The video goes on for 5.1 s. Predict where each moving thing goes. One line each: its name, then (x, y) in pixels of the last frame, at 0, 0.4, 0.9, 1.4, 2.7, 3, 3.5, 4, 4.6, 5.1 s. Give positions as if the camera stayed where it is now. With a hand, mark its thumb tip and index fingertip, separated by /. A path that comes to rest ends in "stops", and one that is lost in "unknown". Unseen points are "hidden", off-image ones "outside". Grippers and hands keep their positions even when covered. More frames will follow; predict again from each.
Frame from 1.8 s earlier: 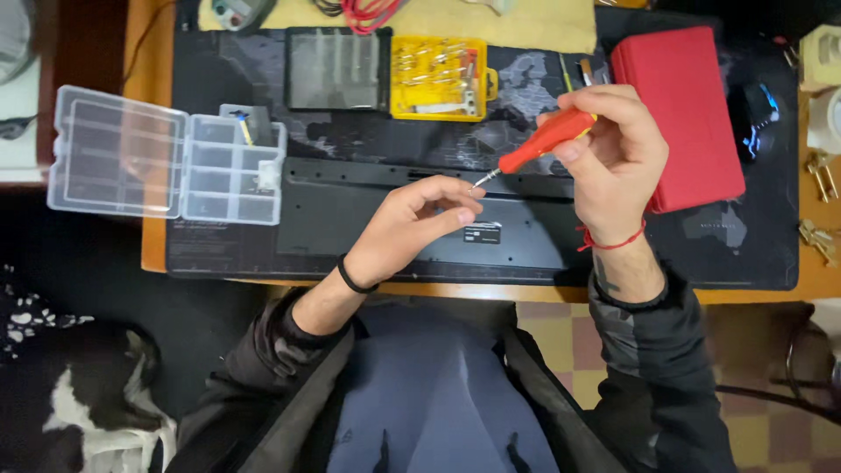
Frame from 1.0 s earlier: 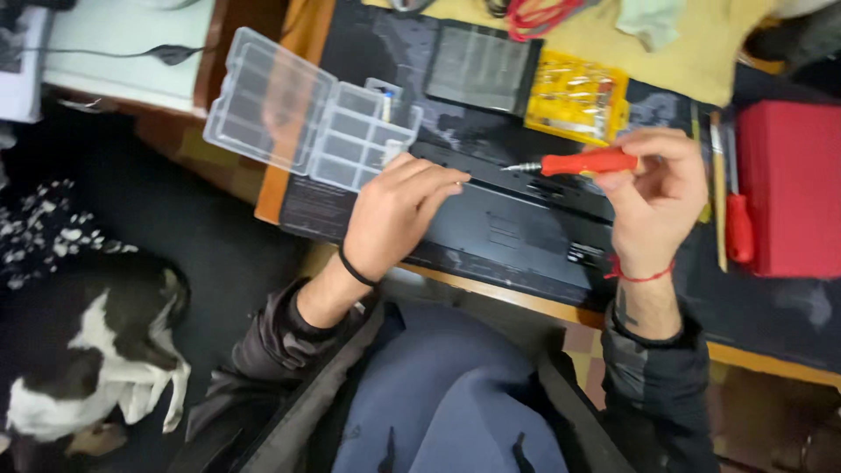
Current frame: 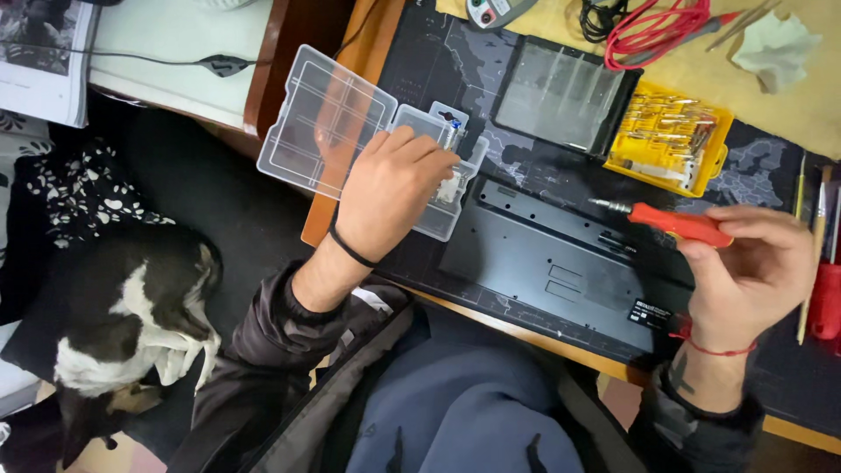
red-handled precision screwdriver: (665, 221) (681, 204) (735, 185) (682, 165) (686, 172) stops
black keyboard: (607, 279) (607, 279) (607, 279) (607, 279) (607, 279) (607, 279) (607, 279) (621, 265) (623, 268) (628, 272)
left hand: (446, 167)/(449, 164) (508, 180)/(505, 173) (597, 228)/(607, 205) (583, 234)/(594, 210) (579, 235)/(597, 209) (583, 235)/(599, 209) (592, 232)/(603, 209) (560, 314)/(600, 211) (532, 313)/(593, 209) (530, 304)/(580, 185)
right hand: (682, 243)/(732, 228) (684, 231)/(725, 245) (745, 206)/(784, 192) (702, 183)/(706, 157) (697, 199)/(721, 161) (737, 258)/(768, 224) (642, 345)/(709, 267) (646, 340)/(708, 257) stops

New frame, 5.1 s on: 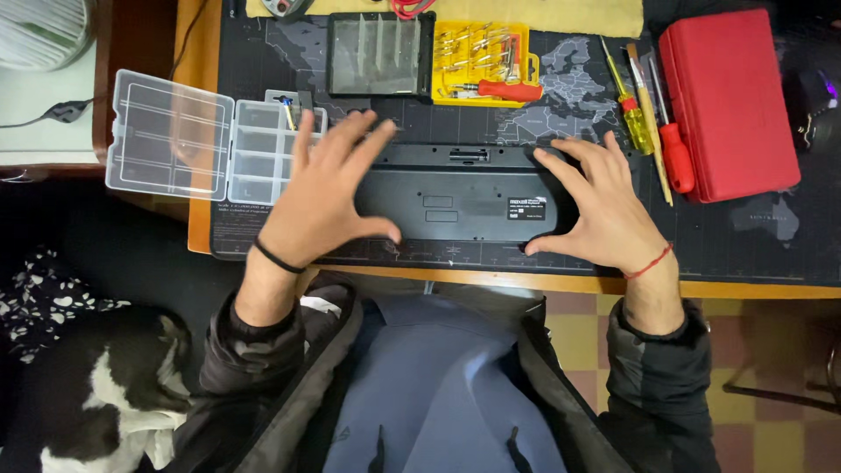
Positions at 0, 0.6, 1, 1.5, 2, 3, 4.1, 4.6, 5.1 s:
black keyboard: (489, 194) (480, 191) (480, 192) (494, 196) (493, 195) (491, 196) (506, 193) (514, 178) (510, 177)
left hand: (404, 247)/(394, 124) (321, 216)/(309, 209) (345, 239)/(321, 220) (358, 241)/(341, 213) (358, 242)/(336, 208) (356, 247)/(334, 215) (452, 168)/(443, 146) (446, 166)/(448, 135) (447, 182)/(450, 166)
right hand: (524, 252)/(533, 151) (513, 224)/(524, 135) (470, 262)/(459, 155) (444, 249)/(425, 153) (438, 247)/(416, 152) (435, 247)/(419, 148) (621, 220)/(663, 186) (624, 212)/(684, 183) (634, 189)/(715, 166)

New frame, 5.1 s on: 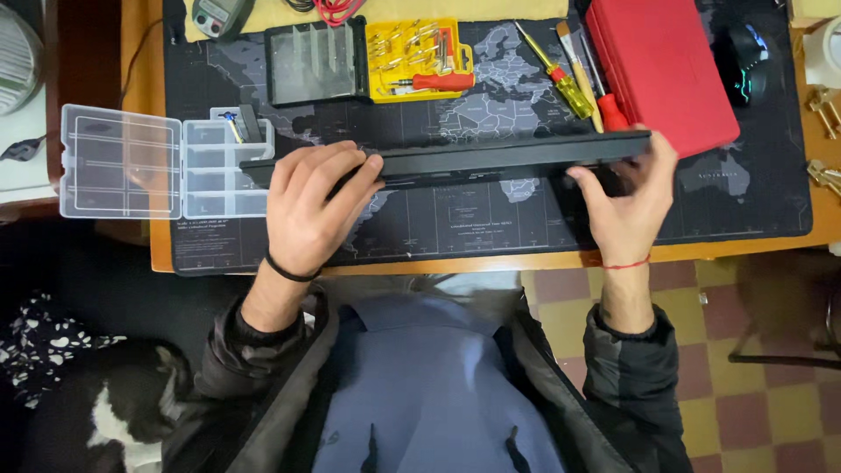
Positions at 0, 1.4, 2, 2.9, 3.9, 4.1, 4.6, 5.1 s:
black keyboard: (447, 163) (426, 176) (425, 160) (422, 159) (441, 176) (444, 176) (444, 171) (441, 169)
left hand: (383, 173)/(378, 157) (294, 201)/(283, 173) (286, 182)/(260, 148) (289, 180)/(261, 148) (317, 164)/(303, 141) (326, 162)/(311, 140) (326, 153)/(312, 134) (323, 146)/(313, 128)
right hand: (572, 160)/(640, 128) (538, 160)/(555, 154) (530, 137)/(535, 120) (527, 123)/(535, 94) (524, 143)/(519, 113) stops

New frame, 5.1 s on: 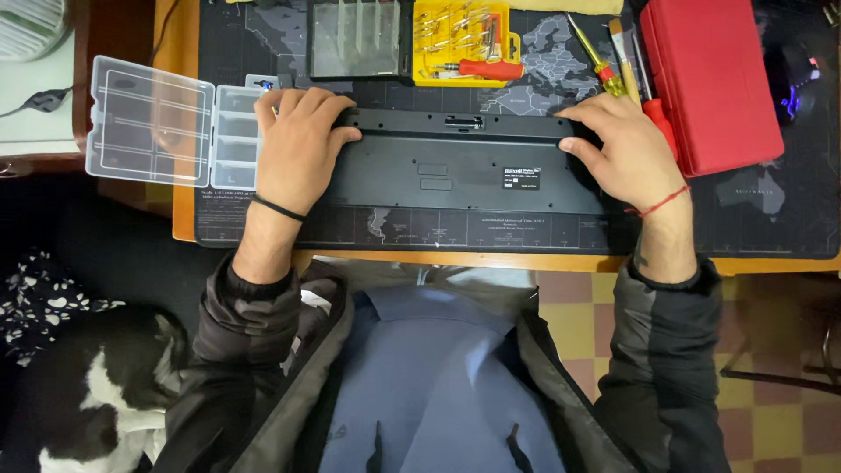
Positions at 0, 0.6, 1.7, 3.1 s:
left hand: (360, 127)/(351, 107) (359, 127)/(351, 100) (461, 222)/(459, 117) (373, 162)/(349, 107)
right hand: (563, 141)/(561, 114) (561, 143)/(561, 113) (550, 175)/(555, 131) (566, 133)/(563, 96)

